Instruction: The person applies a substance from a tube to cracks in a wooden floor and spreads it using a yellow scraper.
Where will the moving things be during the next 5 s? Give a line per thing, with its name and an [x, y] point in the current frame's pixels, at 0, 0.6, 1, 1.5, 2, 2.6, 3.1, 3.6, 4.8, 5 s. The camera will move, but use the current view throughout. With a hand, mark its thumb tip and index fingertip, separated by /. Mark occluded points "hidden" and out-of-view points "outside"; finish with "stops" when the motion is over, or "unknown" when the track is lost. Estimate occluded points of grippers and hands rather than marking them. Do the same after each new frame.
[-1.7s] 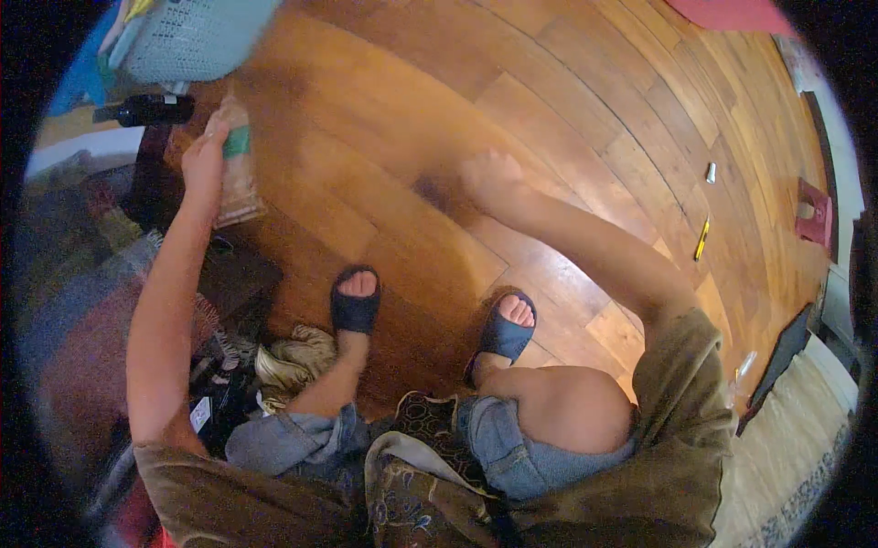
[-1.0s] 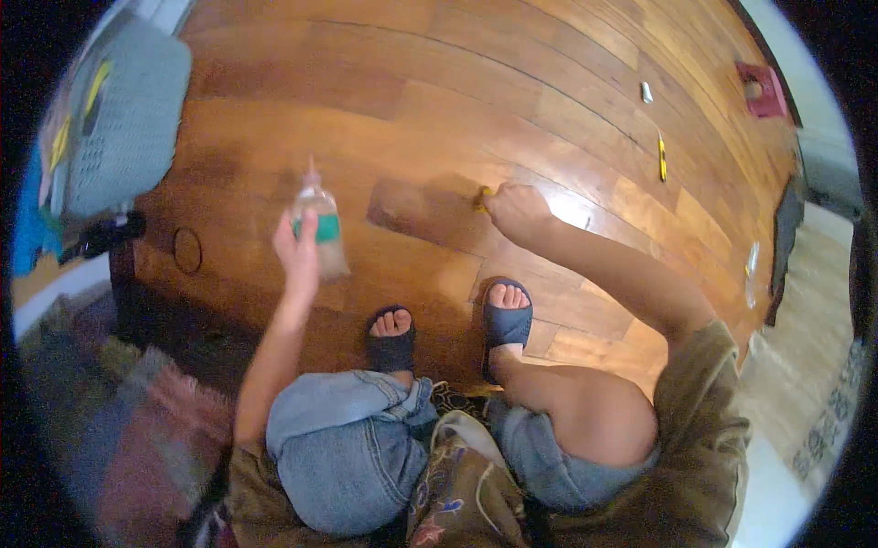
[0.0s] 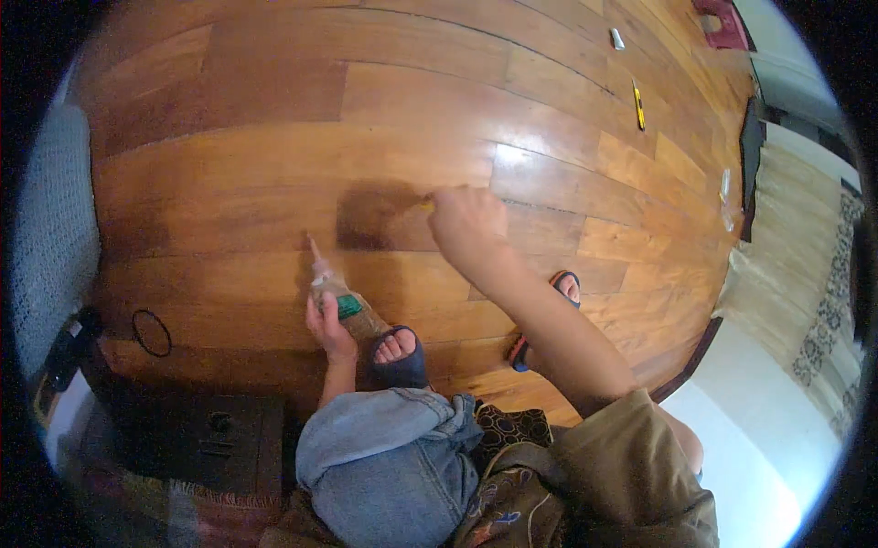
yellow plastic scraper: [420, 207] [469, 201] [376, 174] [370, 193] [369, 195] [357, 163] [345, 165] [349, 171] hidden hidden
right hand: [443, 209]/[443, 216] [482, 210]/[481, 214] [395, 197]/[394, 202] [401, 219]/[402, 221] [406, 209]/[409, 212] [368, 130]/[351, 128] [356, 121]/[352, 126] [364, 128]/[364, 130] [349, 177]/[355, 177] [369, 200]/[377, 197]

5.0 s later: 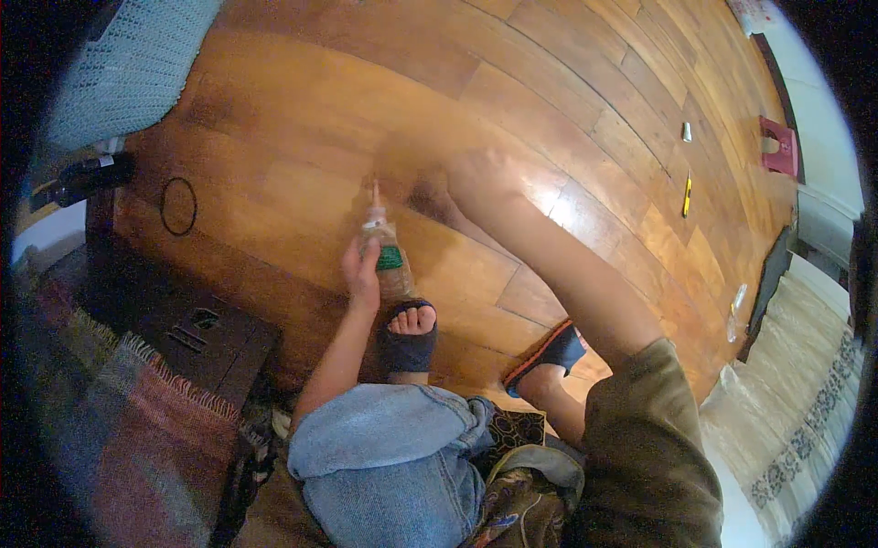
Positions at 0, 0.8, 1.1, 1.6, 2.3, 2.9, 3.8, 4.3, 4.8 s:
brown filler tube with green label: [387, 256] [331, 250] [329, 249] [329, 250] [328, 247] [318, 250] [469, 277] [489, 273] [455, 299]
yellow plastic scraper: hidden [428, 165] [429, 180] [434, 170] [487, 195] [530, 216] [601, 246] [601, 246] [607, 235]
left hand: [371, 239]/[375, 234] [311, 235]/[317, 223] [307, 233]/[313, 221] [306, 234]/[312, 223] [305, 232]/[312, 221] [296, 231]/[306, 222] [468, 269]/[471, 249] [484, 269]/[483, 263] [454, 274]/[457, 290]
right hand: [454, 174]/[460, 177] [450, 195]/[456, 184] [444, 206]/[450, 192] [457, 195]/[462, 181] [410, 157]/[410, 163] [547, 232]/[547, 235] [502, 276]/[504, 271] [507, 274]/[509, 275] [603, 246]/[615, 240]

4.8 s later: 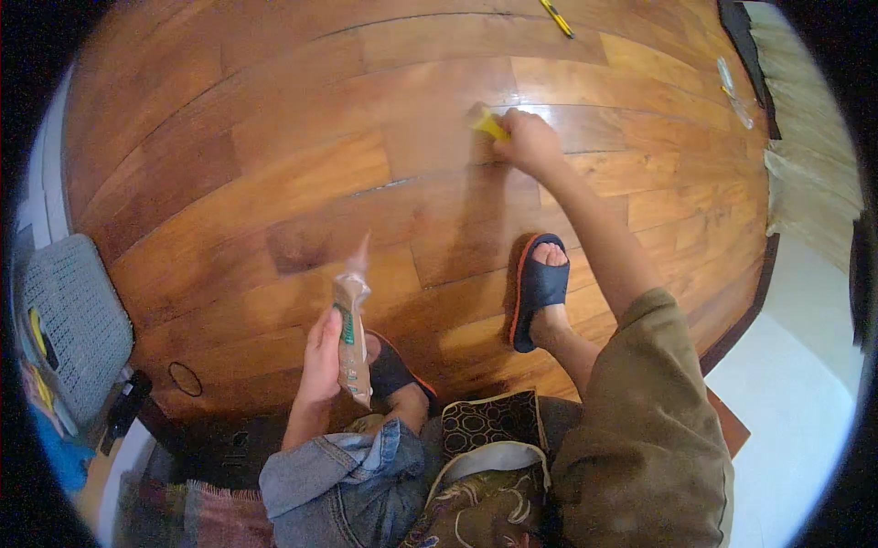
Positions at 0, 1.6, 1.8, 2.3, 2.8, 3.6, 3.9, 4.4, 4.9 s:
brown filler tube with green label: [351, 329] [484, 217] [493, 209] [487, 207] [482, 211] [486, 203] [481, 199] [485, 201] [497, 196]
yellow plastic scraper: [492, 127] [510, 102] stops
left hand: [329, 313]/[352, 317] [480, 201]/[469, 207] [494, 190]/[479, 196] [489, 187]/[476, 195] [482, 187]/[470, 201] [482, 243]/[459, 195] [479, 231]/[459, 200] [480, 234]/[459, 228] [493, 235]/[476, 231]
right hand: [497, 141]/[507, 125] [500, 211]/[483, 235] [512, 176]/[490, 200] [503, 176]/[485, 189] [498, 179]/[484, 190] [500, 169]/[484, 173] [491, 169]/[479, 169] [496, 167]/[488, 175] [507, 161]/[500, 174]

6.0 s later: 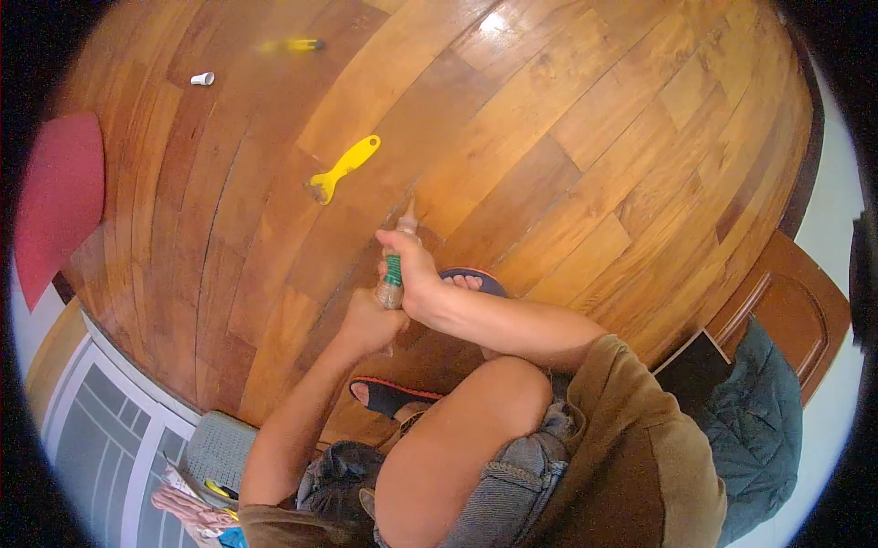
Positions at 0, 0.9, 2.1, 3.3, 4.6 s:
brown filler tube with green label: [394, 274] [395, 268] [395, 262] [450, 203] [468, 175]
left hand: [402, 315]/[396, 318] [416, 283]/[421, 291] [407, 289]/[395, 294] [460, 226]/[449, 227] [487, 160]/[487, 199]
right hand: [383, 231]/[385, 242] [385, 225]/[384, 238] [383, 221]/[385, 233] [457, 155]/[450, 179] [478, 96]/[461, 141]

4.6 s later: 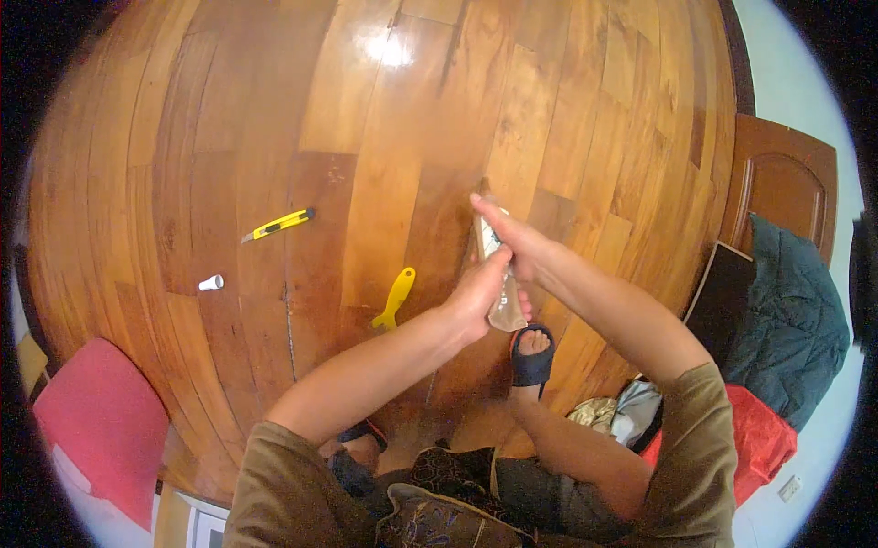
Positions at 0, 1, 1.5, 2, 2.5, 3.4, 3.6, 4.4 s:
brown filler tube with green label: [497, 264] [488, 261] [482, 262] [482, 255] [474, 254] [469, 268] [468, 275] [460, 303]
left hand: [505, 246]/[519, 275] [502, 261]/[504, 285] [496, 266]/[497, 289] [494, 251]/[495, 286] [487, 242]/[494, 284] [483, 262]/[491, 299] [483, 269]/[491, 306] [474, 300]/[482, 333]
right hand: [472, 198]/[471, 233] [466, 218]/[467, 233] [467, 220]/[465, 236] [474, 204]/[462, 228] [460, 208]/[460, 221] [459, 223]/[457, 239] [459, 230]/[456, 245] [453, 263]/[454, 277]

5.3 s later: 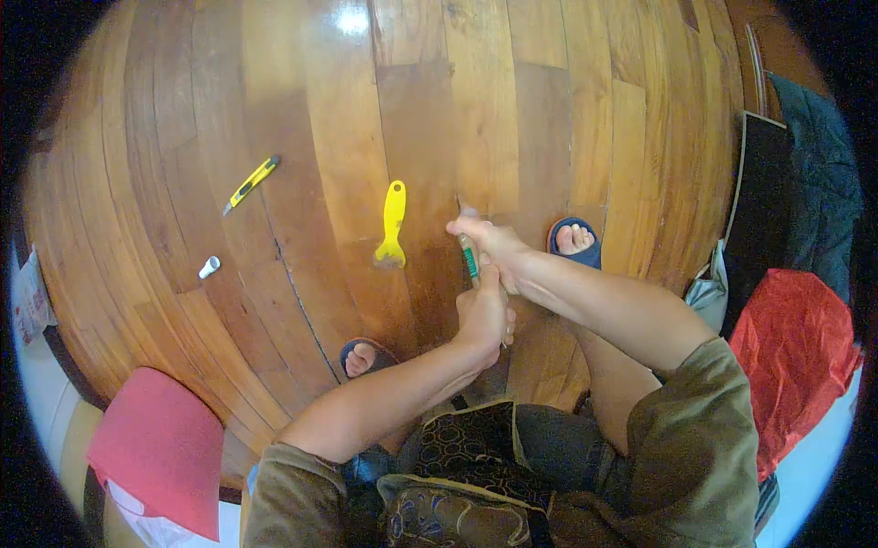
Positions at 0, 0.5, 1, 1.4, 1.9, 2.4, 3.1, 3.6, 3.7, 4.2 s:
brown filler tube with green label: [472, 263] [471, 305] [473, 341] [476, 369] [471, 383] [472, 392] [477, 409] [480, 422] [478, 426] [474, 414]
left hand: [485, 257]/[503, 295] [484, 301]/[498, 337] [482, 338]/[499, 371] [485, 365]/[503, 395] [482, 379]/[499, 405] [481, 385]/[493, 416] [483, 399]/[496, 429] [491, 424]/[493, 436] [485, 433]/[487, 443] [480, 405]/[492, 437]
right hand: [452, 227]/[461, 242] [453, 274]/[460, 284] [458, 313]/[464, 323] [460, 341]/[468, 349] [458, 353]/[469, 365] [458, 365]/[466, 375] [463, 381]/[466, 391] [468, 401]/[469, 406] [464, 404]/[464, 409] [461, 392]/[461, 401]

